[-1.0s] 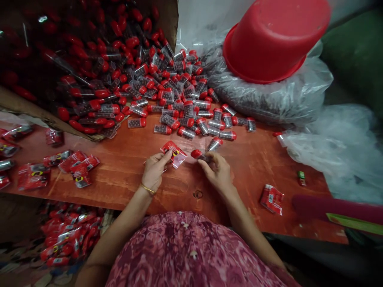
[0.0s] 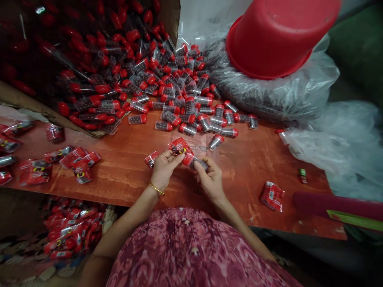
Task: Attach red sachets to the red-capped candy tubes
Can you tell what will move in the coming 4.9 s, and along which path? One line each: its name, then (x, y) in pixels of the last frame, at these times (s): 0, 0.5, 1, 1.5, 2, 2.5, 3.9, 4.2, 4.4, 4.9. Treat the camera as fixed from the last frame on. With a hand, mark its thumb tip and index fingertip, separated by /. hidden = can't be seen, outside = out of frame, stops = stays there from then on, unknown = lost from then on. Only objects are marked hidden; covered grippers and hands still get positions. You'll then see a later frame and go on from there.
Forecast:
red printed sachet: (181, 150) (176, 149) (174, 149) (184, 146) (180, 146) (173, 150) (103, 148) stops
red-capped candy tube: (196, 163) (192, 161) (191, 161) (190, 161) (188, 154) (176, 152) (103, 148) stops
red printed sachet: hidden hidden hidden hidden hidden hidden (175, 151) (176, 153) (178, 153) (183, 151)
left hand: (187, 155)/(184, 152) (188, 155)/(187, 156) (190, 151)/(188, 149) (195, 155)/(192, 163) (187, 153)/(185, 166) (184, 152)/(185, 155) (178, 152)/(176, 146) (175, 148)/(177, 147) (176, 147)/(179, 147) (181, 149)/(180, 159)
right hand: (195, 162)/(194, 162) (192, 160)/(191, 161) (188, 161)/(187, 159) (187, 166)/(186, 164) (187, 160)/(184, 160) (182, 160)/(185, 162) (182, 153)/(180, 153) (184, 152)/(181, 152) (183, 149)/(182, 146) (186, 149)/(181, 155)

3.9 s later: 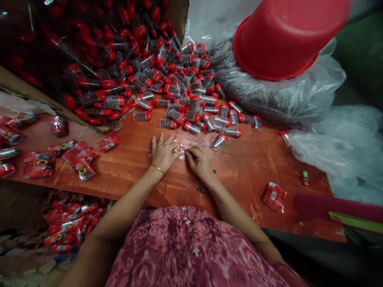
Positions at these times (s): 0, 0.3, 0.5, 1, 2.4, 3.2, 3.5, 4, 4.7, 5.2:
red printed sachet: (179, 149) (180, 151) (182, 151) (188, 149) (190, 145) (187, 146) (187, 151) (190, 151) (180, 145) (182, 140)
red-capped candy tube: (220, 141) (220, 141) (220, 141) (220, 141) (220, 141) (220, 151) (204, 171) (202, 165) (191, 159) (188, 151)
left hand: (182, 150)/(180, 144) (179, 145)/(181, 145) (181, 145)/(183, 145) (186, 146)/(185, 156) (195, 146)/(192, 151) (188, 142)/(186, 147) (189, 143)/(187, 149) (192, 146)/(191, 150) (195, 151)/(191, 149) (193, 147)/(192, 155)
right hand: (186, 151)/(184, 151) (188, 150)/(185, 150) (188, 147)/(187, 144) (191, 147)/(186, 153) (193, 148)/(191, 155) (223, 155)/(217, 155) (211, 172)/(203, 174) (208, 163)/(200, 166) (196, 156)/(191, 159) (195, 152)/(193, 154)

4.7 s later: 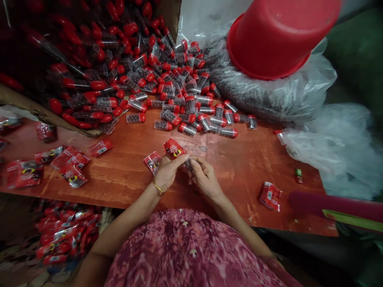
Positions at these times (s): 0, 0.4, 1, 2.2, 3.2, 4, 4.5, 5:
red printed sachet: (175, 149) (176, 144) (168, 149) (85, 155) (70, 150) stops
red-capped candy tube: (187, 163) (183, 156) (180, 155) (85, 154) (70, 150) stops
left hand: (190, 155)/(187, 152) (188, 151)/(187, 159) (182, 149)/(183, 156) (102, 157)/(97, 172) (164, 163)/(162, 151) (164, 151)/(165, 145) (172, 157)/(174, 166) (165, 151)/(164, 155)
right hand: (191, 161)/(187, 162) (190, 156)/(188, 158) (184, 159)/(182, 156) (174, 124)/(180, 112) (183, 145)/(183, 139) (169, 156)/(168, 154) (179, 151)/(178, 161) (186, 140)/(189, 133)

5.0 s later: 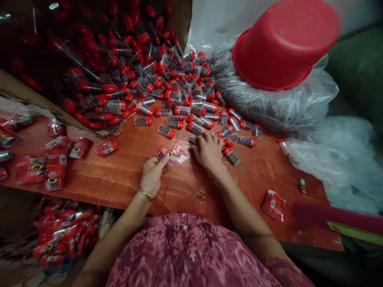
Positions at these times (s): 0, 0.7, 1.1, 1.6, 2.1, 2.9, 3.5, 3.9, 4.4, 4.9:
red printed sachet: (177, 154) (178, 157) (180, 156) (181, 157) (179, 154) (121, 152) (85, 174) stops
red-capped candy tube: (194, 141) (201, 152) (201, 174) (192, 173) (188, 166) (121, 152) (85, 174) stops
red printed sachet: hidden hidden hidden hidden hidden (165, 158) (167, 157) (168, 156) (186, 158) (182, 154)
left hand: (172, 155)/(170, 158) (176, 156)/(174, 161) (181, 156)/(179, 160) (186, 160)/(185, 162) (189, 160)/(187, 162) (117, 147)/(129, 150) (168, 158)/(167, 156) (166, 152)/(167, 152) (181, 161)/(180, 162) (185, 155)/(180, 158)
right hand: (192, 144)/(194, 138) (200, 157)/(204, 150) (206, 176)/(201, 177) (198, 175)/(192, 174) (193, 168)/(188, 167) (203, 153)/(207, 148) (207, 162)/(209, 152) (196, 163)/(194, 157) (193, 157)/(190, 166) (200, 160)/(210, 152)

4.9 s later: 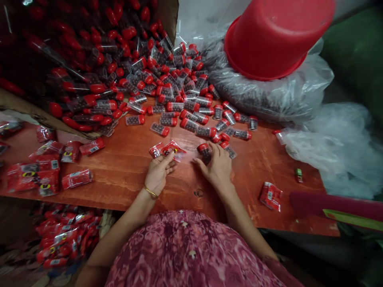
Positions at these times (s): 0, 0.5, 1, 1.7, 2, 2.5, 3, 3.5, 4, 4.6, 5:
red-capped candy tube: (205, 151) (201, 169) (194, 167) (188, 166) (195, 167) (193, 167) (190, 170) (192, 166) (190, 162) (190, 157) (186, 160)
left hand: (177, 152)/(173, 156) (179, 154)/(177, 158) (185, 157)/(183, 159) (176, 150)/(173, 155) (175, 148)/(173, 154) (177, 150)/(175, 155) (176, 150)/(175, 155) (186, 158)/(183, 158) (185, 157)/(181, 157) (185, 157)/(186, 159) (187, 157)/(185, 161)
right hand: (195, 157)/(205, 147) (207, 171)/(202, 168) (201, 169)/(195, 165) (196, 168)/(191, 164) (202, 174)/(197, 169) (202, 175)/(194, 172) (200, 177)/(191, 175) (200, 173)/(191, 169) (191, 167)/(190, 160) (192, 162)/(191, 158) (185, 163)/(185, 160)

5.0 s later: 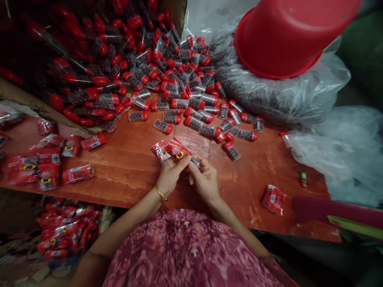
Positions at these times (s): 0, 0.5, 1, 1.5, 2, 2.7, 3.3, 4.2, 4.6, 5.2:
red printed sachet: (178, 150) (169, 151) (81, 154) stops
red-capped candy tube: (190, 159) (172, 154) (81, 154) stops
red printed sachet: (160, 150) (160, 150) (160, 150) (164, 149) (181, 148) (176, 154) (181, 154) (173, 150) stops
red-capped candy tube: (232, 151) (232, 151) (212, 149) (202, 147) (208, 151) (204, 149) (198, 175) (186, 162) (183, 161) (178, 155)
left hand: (191, 156)/(189, 160) (185, 156)/(185, 159) (143, 146)/(143, 144) (166, 147)/(166, 144) (176, 156)/(176, 156) (178, 153)/(175, 156) (183, 155)/(181, 160) (188, 155)/(189, 160) (186, 153)/(187, 151) (186, 155)/(189, 158)
right hand: (189, 162)/(188, 159) (178, 162)/(184, 166) (211, 152)/(208, 147) (195, 156)/(193, 151) (186, 150)/(182, 158) (198, 159)/(202, 147) (206, 174)/(198, 174) (192, 163)/(188, 162) (188, 164)/(186, 161) (187, 162)/(188, 159)

